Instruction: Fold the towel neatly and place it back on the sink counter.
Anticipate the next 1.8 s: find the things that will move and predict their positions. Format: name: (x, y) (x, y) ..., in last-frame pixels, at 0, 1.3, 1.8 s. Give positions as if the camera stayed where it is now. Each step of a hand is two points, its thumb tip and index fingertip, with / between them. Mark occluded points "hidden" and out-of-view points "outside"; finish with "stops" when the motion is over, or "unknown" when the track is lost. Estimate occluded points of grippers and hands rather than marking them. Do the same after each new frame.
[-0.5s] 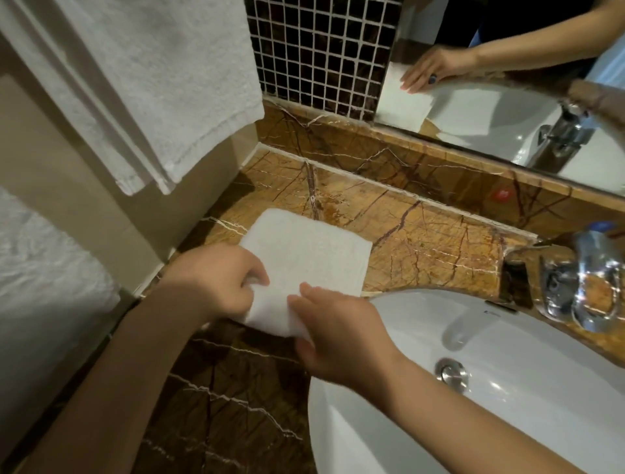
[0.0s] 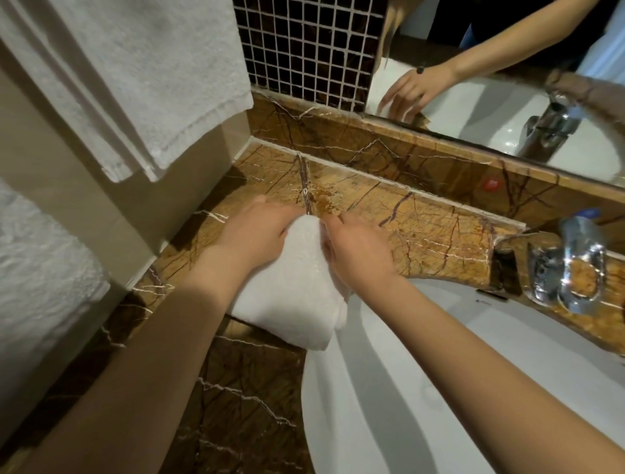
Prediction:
folded white hand towel: (293, 282) (281, 275) (280, 272)
left hand: (284, 221)/(310, 206) (225, 254)/(215, 269) (227, 238)/(224, 238)
right hand: (333, 236)/(328, 224) (321, 314)/(337, 290) (311, 302)/(327, 301)

